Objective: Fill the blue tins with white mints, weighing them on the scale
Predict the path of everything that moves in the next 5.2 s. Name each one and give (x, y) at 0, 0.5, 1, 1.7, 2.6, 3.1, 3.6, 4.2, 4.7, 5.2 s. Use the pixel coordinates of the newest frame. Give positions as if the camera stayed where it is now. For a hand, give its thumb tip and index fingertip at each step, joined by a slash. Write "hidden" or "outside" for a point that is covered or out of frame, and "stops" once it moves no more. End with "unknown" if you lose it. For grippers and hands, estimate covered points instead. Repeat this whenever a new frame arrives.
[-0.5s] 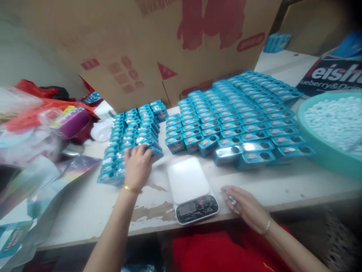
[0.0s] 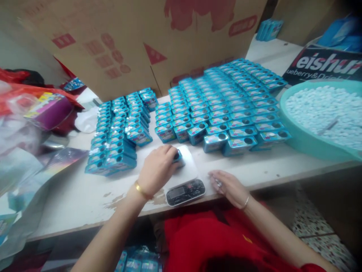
handful of white mints: (218, 183) (217, 182) hidden hidden hidden hidden (214, 171) (222, 179) (221, 180) hidden
left hand: (180, 163)/(176, 157) (144, 174)/(141, 171) (151, 174)/(151, 165) (169, 161)/(170, 160) (147, 180)/(149, 180) (154, 175)/(156, 173) (164, 178)/(154, 162) (153, 174)/(146, 161) (155, 175)/(146, 161) (173, 172)/(165, 145)
right hand: (213, 172)/(210, 175) (213, 174)/(210, 175) (204, 170)/(206, 174) (173, 155)/(172, 152) (212, 174)/(214, 177) (175, 155)/(179, 159) (210, 163)/(207, 165) (215, 168)/(219, 173) (214, 169)/(219, 173) (203, 162)/(209, 169)

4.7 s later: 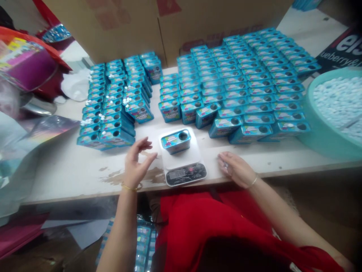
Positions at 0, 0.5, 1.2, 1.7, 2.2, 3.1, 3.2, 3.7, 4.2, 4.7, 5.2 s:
blue mint tin: (176, 141) (175, 139) (139, 35) (154, 59) (168, 70) stops
blue mint tin: (153, 70) (153, 70) hidden hidden (146, 47) (176, 138) (176, 138) (176, 138) (176, 138) (175, 137) (176, 139)
handful of white mints: (225, 165) hidden hidden hidden hidden hidden hidden hidden hidden (187, 156) (192, 156)
left hand: (156, 154)/(146, 138) (178, 152)/(171, 121) (145, 53)/(136, 33) (158, 60)/(157, 60) (143, 43)/(141, 43) (149, 145)/(145, 140) (149, 157)/(144, 149) (149, 164)/(141, 153) (151, 162)/(140, 149) (176, 149)/(168, 126) (169, 148)/(181, 142)
right hand: (220, 153)/(224, 159) (213, 145)/(216, 153) (214, 139)/(213, 149) unknown

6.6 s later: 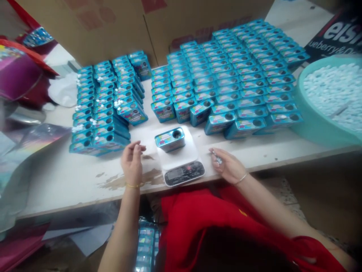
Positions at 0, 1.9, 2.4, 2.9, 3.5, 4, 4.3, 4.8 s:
blue mint tin: (170, 140) (130, 44) (143, 59) (157, 66) stops
blue mint tin: (141, 66) hidden hidden (131, 41) (174, 135) (169, 140) stops
left hand: (137, 146)/(139, 143) (137, 54)/(129, 38) (147, 58)/(146, 58) (130, 41)/(130, 41) (180, 143)/(179, 126) (142, 164)/(139, 162) (144, 169)/(141, 166) (143, 169)/(141, 166)

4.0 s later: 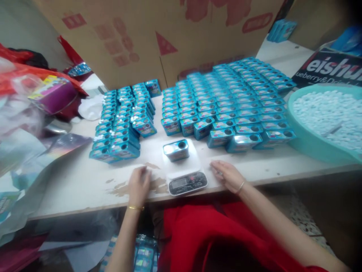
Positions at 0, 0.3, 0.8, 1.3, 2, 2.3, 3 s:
right hand: (210, 161)/(213, 167) (194, 145)/(201, 152) (176, 146)/(177, 145) (168, 139)/(170, 141) (174, 139)/(175, 144) (173, 142)/(171, 144) (206, 153)/(208, 149)

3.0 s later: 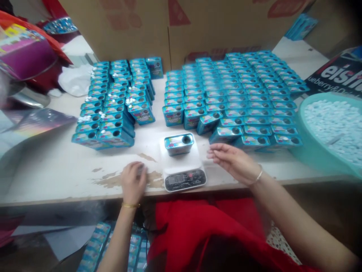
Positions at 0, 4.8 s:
left hand: (146, 169)/(145, 166) (155, 164)/(155, 160)

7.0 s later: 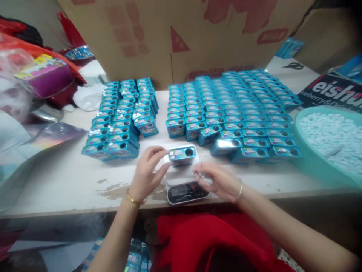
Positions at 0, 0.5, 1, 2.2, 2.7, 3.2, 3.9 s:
blue mint tin: (183, 156) (185, 156) (185, 155) (167, 68) (174, 82) stops
blue mint tin: (146, 126) (146, 126) (146, 126) hidden hidden (146, 123) (187, 158)
handful of white mints: (203, 177) (193, 187) (228, 183) hidden hidden (226, 186) (229, 188)
left hand: (169, 165)/(170, 153) (184, 164)/(182, 163) (161, 154)/(160, 151) (166, 69)/(165, 60) (177, 78)/(175, 76) (150, 128)/(148, 124) (191, 161)/(191, 154)
right hand: (195, 169)/(196, 172) (186, 173)/(184, 181) (224, 174)/(221, 174) unknown

